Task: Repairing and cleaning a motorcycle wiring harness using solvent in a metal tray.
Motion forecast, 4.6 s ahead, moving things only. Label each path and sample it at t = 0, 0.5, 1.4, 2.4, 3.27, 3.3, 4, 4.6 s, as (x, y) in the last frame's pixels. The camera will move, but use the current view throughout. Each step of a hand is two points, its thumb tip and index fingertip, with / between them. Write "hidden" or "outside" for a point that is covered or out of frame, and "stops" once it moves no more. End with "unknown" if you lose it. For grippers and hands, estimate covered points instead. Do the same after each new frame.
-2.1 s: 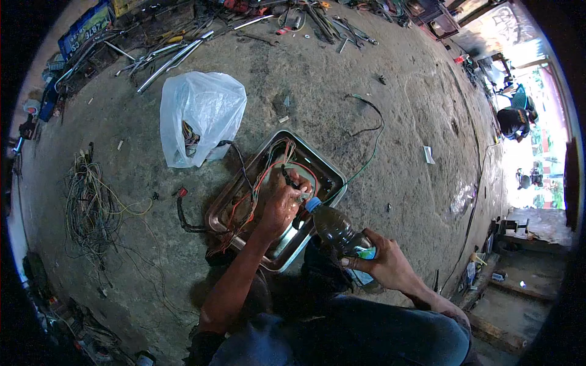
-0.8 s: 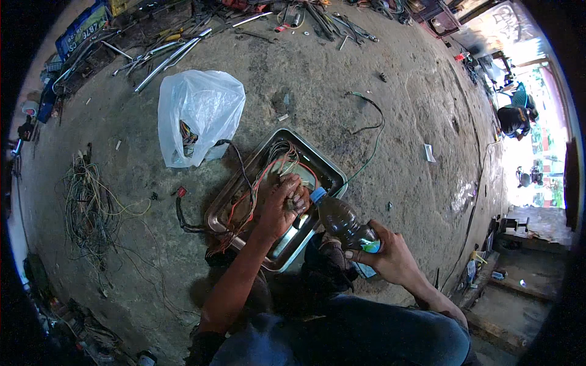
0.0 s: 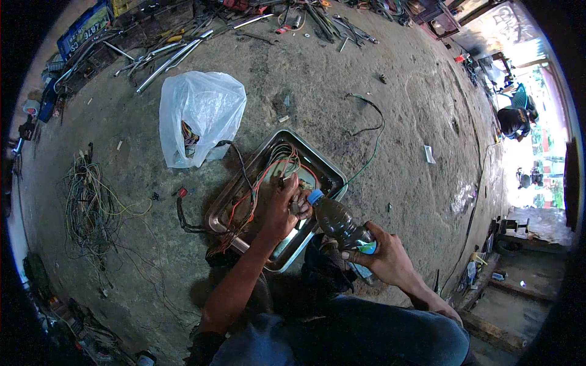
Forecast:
plastic solvent bottle with blue cap: (341, 222) (341, 229) (339, 232) (337, 229) (328, 233) stops
left hand: (294, 176)/(293, 197) (309, 194)/(307, 191) (304, 199)/(305, 196) (288, 193)/(298, 197) (286, 194)/(288, 198) (285, 194)/(289, 198) (283, 195)/(287, 199) (283, 191)/(283, 193)
right hand: (344, 257)/(361, 238) (343, 260)/(362, 242) (340, 260)/(358, 242) (340, 258)/(356, 240) (333, 261)/(347, 242) (333, 261)/(347, 242) (337, 260)/(350, 236) (336, 261)/(350, 236)

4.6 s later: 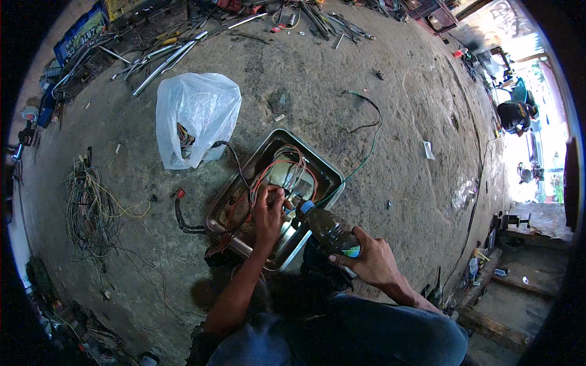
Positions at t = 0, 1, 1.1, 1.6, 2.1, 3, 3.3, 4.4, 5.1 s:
plastic solvent bottle with blue cap: (330, 230) (329, 230) (330, 231) (337, 234) (340, 235) (335, 230) stops
left hand: (280, 190)/(281, 193) (277, 189)/(275, 179) (276, 186)/(272, 174) (309, 65)/(307, 51) (297, 198)/(289, 192) (293, 201)/(294, 192) (289, 197)/(297, 187) (291, 195)/(294, 197) (290, 195)/(300, 193)
right hand: (334, 259)/(348, 235) (334, 259)/(348, 239) (334, 258)/(349, 240) (339, 261)/(355, 240) (343, 261)/(359, 243) (338, 260)/(354, 242) stops

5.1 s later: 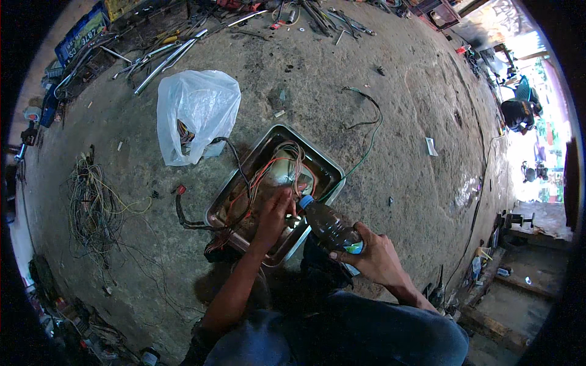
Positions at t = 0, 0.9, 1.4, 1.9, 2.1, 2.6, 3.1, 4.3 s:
plastic solvent bottle with blue cap: (331, 225) (332, 227) (335, 231) (321, 234) (317, 235) (326, 229) (319, 233) (322, 226)
left hand: (290, 191)/(300, 188) (290, 191)/(297, 191) (293, 194)/(298, 197) (278, 185)/(286, 193) (279, 184)/(289, 188) (277, 185)/(285, 188) (273, 183)/(287, 198) (285, 193)/(290, 188)
right hand: (334, 256)/(352, 236) (335, 258)/(352, 238) (337, 259)/(352, 243) (324, 262)/(340, 245) (320, 261)/(337, 245) (331, 257)/(347, 237) (324, 261)/(342, 244) (323, 256)/(343, 242)

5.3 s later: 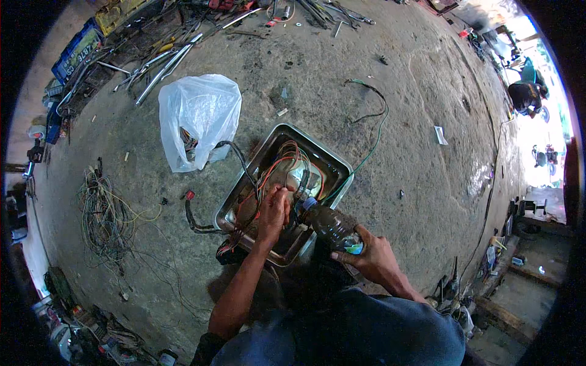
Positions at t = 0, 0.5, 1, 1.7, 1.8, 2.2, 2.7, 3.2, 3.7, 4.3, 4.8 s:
left hand: (284, 189)/(292, 190) (293, 189)/(299, 194) (295, 197)/(298, 194) (295, 199)/(299, 199) (293, 198)/(299, 197) (293, 197)/(290, 192) (296, 197)/(298, 195) (291, 190)/(295, 185) (290, 185)/(293, 181) (280, 202)/(283, 191) (281, 201)/(290, 197)

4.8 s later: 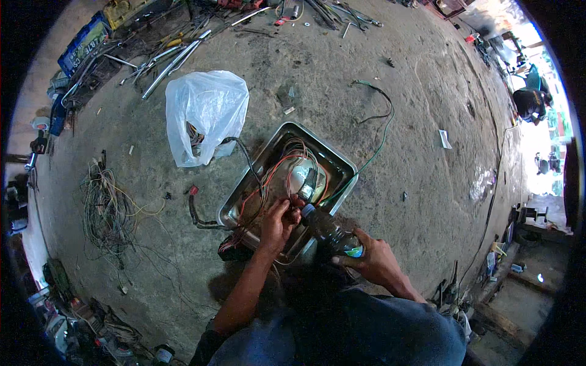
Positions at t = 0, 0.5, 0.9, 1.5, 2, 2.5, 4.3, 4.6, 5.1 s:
plastic solvent bottle with blue cap: (332, 232) (333, 231) (333, 231) (331, 230) (332, 229) (332, 228) (334, 229) (355, 213) (401, 179)
left hand: (285, 199)/(294, 196) (287, 200)/(291, 198) (285, 197)/(295, 196) (284, 198)/(292, 201) (279, 195)/(290, 191) (283, 196)/(291, 199) (295, 177)/(300, 175) (301, 192)/(295, 173) (300, 207)/(304, 198)
right hand: (334, 260)/(353, 243) (335, 260)/(354, 243) (334, 259)/(352, 242) (333, 260)/(351, 241) (334, 258)/(352, 240) (334, 258)/(353, 243) (336, 255)/(354, 239) (352, 240)/(368, 225) (389, 182)/(402, 177)

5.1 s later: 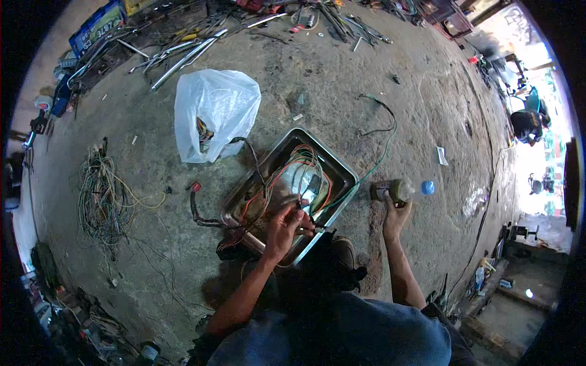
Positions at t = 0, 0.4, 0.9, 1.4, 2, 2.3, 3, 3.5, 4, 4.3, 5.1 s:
plastic solvent bottle with blue cap: (399, 190) (402, 192) (402, 188) (382, 136) (452, 152) (409, 174) stops
left hand: (301, 212)/(305, 203) (288, 205)/(299, 201) (291, 207)/(296, 202) (293, 212)/(297, 207) (285, 207)/(291, 204) (287, 211)/(292, 208) (301, 212)/(304, 203) (301, 218)/(294, 204) (305, 219)/(295, 203) (302, 222)/(290, 203) (301, 225)/(288, 200)
right hand: (387, 193)/(400, 189) (385, 192)/(400, 187) (397, 201)/(408, 201) (367, 138)/(385, 138) (444, 145)/(467, 151) (392, 170)/(406, 168) (350, 217)/(351, 200) (307, 208)/(307, 208) (316, 208)/(316, 193) (312, 211)/(311, 202) (317, 211)/(314, 202)

